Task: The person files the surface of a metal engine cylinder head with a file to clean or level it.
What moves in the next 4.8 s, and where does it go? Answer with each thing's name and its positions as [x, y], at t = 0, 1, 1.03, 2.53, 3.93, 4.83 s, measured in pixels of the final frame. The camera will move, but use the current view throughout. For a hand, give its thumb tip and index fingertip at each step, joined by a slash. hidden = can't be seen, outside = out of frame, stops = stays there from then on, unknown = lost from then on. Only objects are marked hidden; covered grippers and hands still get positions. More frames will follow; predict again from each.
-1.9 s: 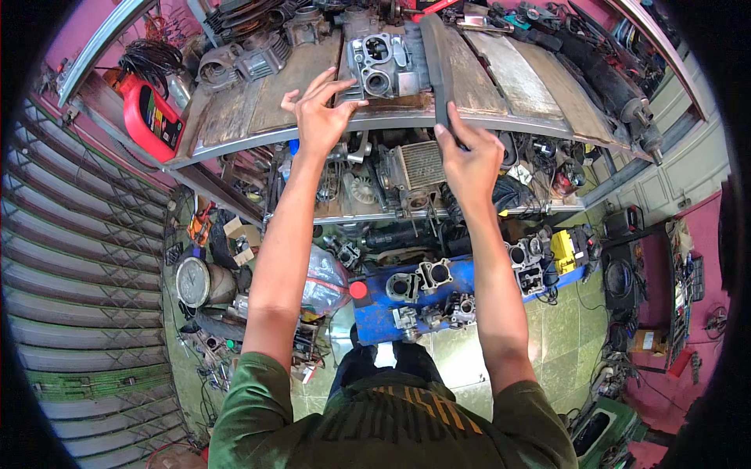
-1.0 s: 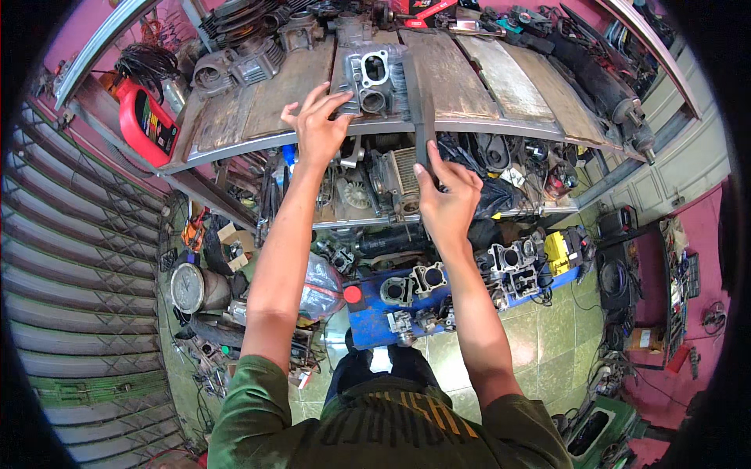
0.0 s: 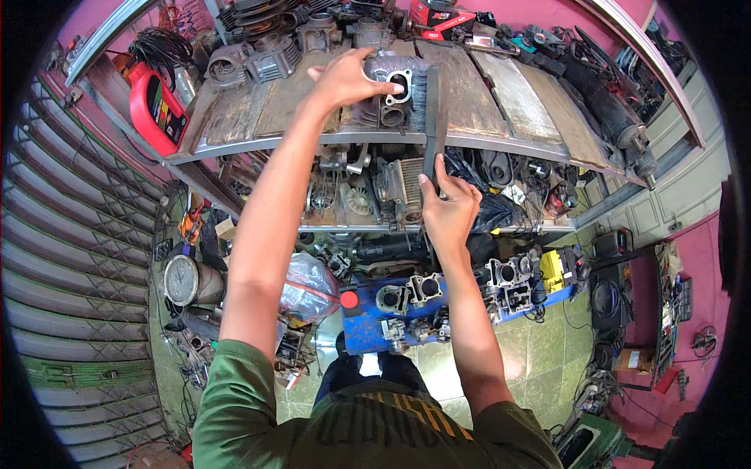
finned silver cylinder head: [393, 90] [396, 72] [395, 72] [388, 56] [379, 52] [378, 56]
long dark brush-like filing tool: [435, 129] [442, 96] [440, 94] [426, 72] [407, 84] [417, 66]
left hand: [401, 93]/[368, 46] [394, 97]/[376, 37] [395, 98]/[376, 38] [381, 83]/[378, 29] [379, 82]/[361, 28] [377, 84]/[362, 34]
right hand: [421, 181]/[435, 158] [436, 157]/[451, 131] [436, 154]/[450, 128] [417, 127]/[430, 103] [405, 147]/[413, 119] [417, 129]/[427, 105]

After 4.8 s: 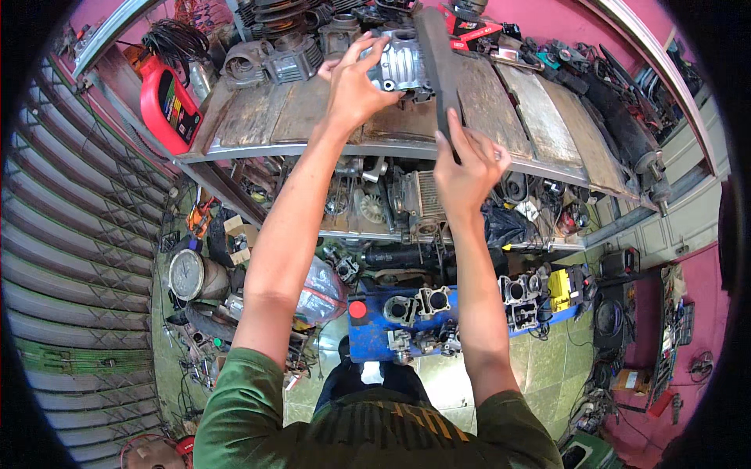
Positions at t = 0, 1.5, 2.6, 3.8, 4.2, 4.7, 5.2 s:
finned silver cylinder head: [401, 66] [413, 68] [410, 69] [424, 72] [431, 70] [433, 70] [413, 67]
long dark brush-like filing tool: [442, 80] [454, 101] [507, 105] [509, 112] stops
left hand: [398, 95]/[386, 40] [403, 97]/[406, 43] [393, 96]/[386, 40] [408, 100]/[411, 50] [414, 87]/[417, 57] [412, 73]/[414, 55] [404, 69]/[399, 58]
right hand: [438, 146]/[451, 122] [442, 162]/[458, 138] [508, 145]/[514, 128] [425, 105]/[449, 66] [435, 98]/[450, 71] [437, 90]/[448, 68] [414, 75]/[433, 59]

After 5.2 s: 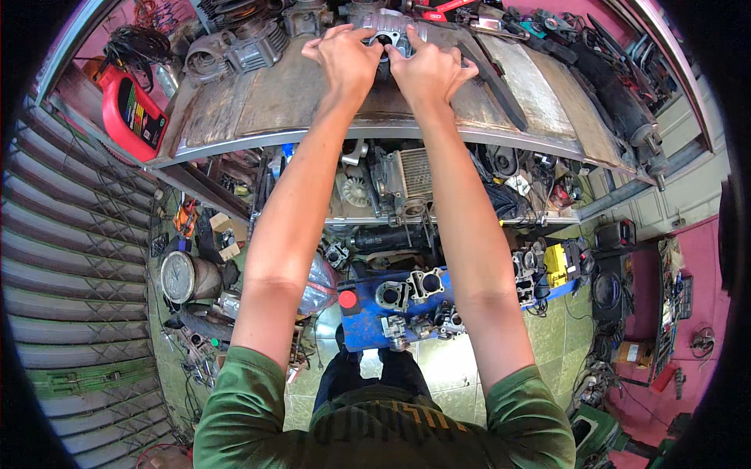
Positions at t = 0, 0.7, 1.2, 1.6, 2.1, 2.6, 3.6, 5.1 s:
finned silver cylinder head: [388, 40] [321, 58] [317, 66] [317, 68] [317, 61] [319, 43] [325, 33] [324, 32]
left hand: [379, 43]/[372, 31] [311, 59]/[301, 47] [306, 88]/[300, 51] [296, 85]/[303, 49] [293, 83]/[297, 43] [297, 63]/[304, 27] [305, 45]/[310, 14] [312, 54]/[313, 33]
right hand: [389, 48]/[409, 30] [319, 61]/[338, 37] [333, 90]/[327, 44] [339, 89]/[326, 41] [338, 82]/[329, 36] [337, 65]/[333, 22] [350, 45]/[341, 8] [335, 61]/[333, 36]

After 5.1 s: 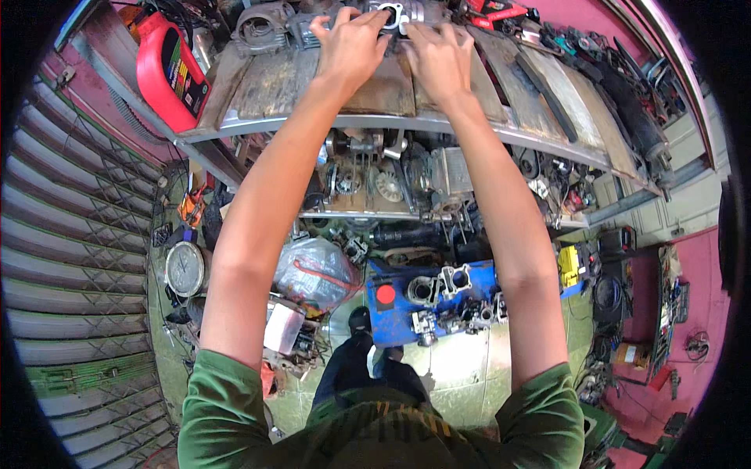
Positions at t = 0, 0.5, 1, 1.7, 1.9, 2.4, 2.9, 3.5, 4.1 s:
left hand: [387, 39]/[389, 19] [431, 268]/[433, 266] [477, 307]/[477, 304] [505, 306]/[504, 301] [514, 308]/[514, 300] [524, 308]/[526, 284] [522, 306]/[524, 283] [523, 306]/[525, 285] [524, 310]/[526, 289]
right hand: [408, 51]/[410, 26] [439, 271]/[441, 267] [480, 310]/[479, 306] [504, 316]/[506, 306] [513, 318]/[518, 303] [531, 309]/[536, 285] [538, 294]/[534, 283] [539, 295]/[535, 287] [542, 301]/[539, 291]

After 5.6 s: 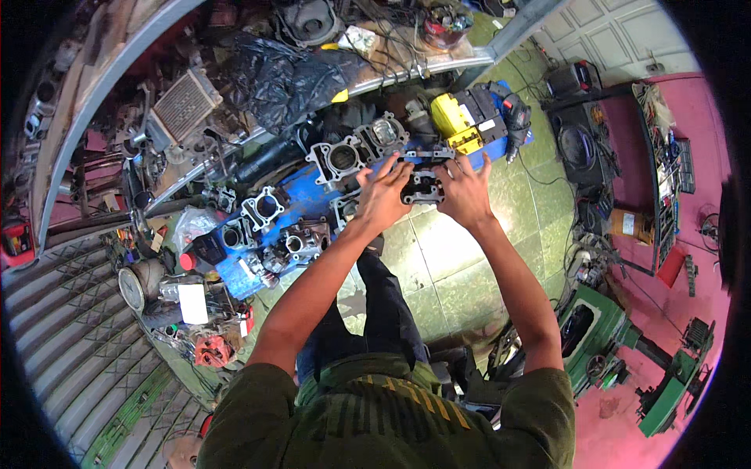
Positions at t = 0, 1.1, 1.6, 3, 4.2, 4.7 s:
long dark brush-like filing tool: hidden [88, 38] [88, 38] [88, 38] [127, 3] hidden
wide silver cylinder head with flange: [424, 178] [162, 180] [83, 164] [47, 106] [68, 83] [58, 83]
left hand: [411, 205]/[409, 166] [186, 211]/[146, 163] [109, 196]/[68, 157] [65, 131]/[38, 125] unknown
right hand: [444, 197]/[438, 173] [219, 190]/[172, 153] [128, 164]/[83, 139] [75, 109]/[47, 107] [152, 14]/outside [124, 27]/[145, 2]

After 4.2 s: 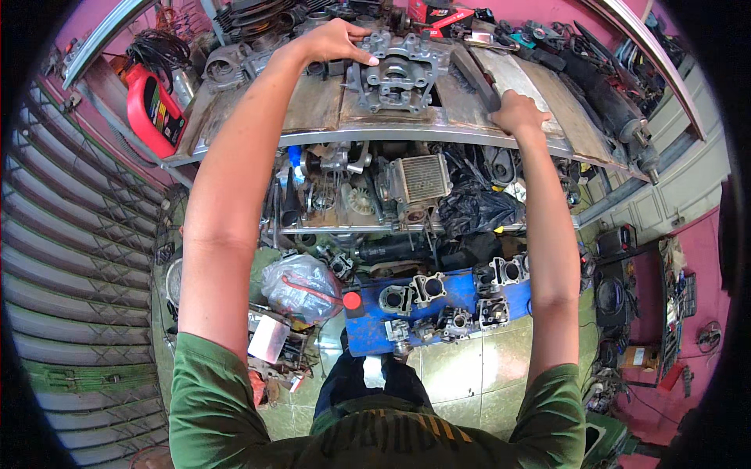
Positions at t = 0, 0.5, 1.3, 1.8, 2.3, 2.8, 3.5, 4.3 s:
long dark brush-like filing tool: [479, 82] [488, 67] [404, 68] [402, 80] [403, 98] [413, 111] [438, 86] [445, 90]
left hand: [375, 66]/[370, 33] [379, 71]/[367, 27] [378, 88]/[363, 40] [380, 85]/[366, 42] [372, 86]/[365, 42] [382, 89]/[370, 41] stops
right hand: [498, 116]/[505, 104] [494, 110]/[504, 106] [416, 133]/[420, 93] [414, 142]/[415, 106] [406, 159]/[411, 124] [412, 169]/[419, 137] [428, 152]/[440, 118] [439, 148]/[449, 119]

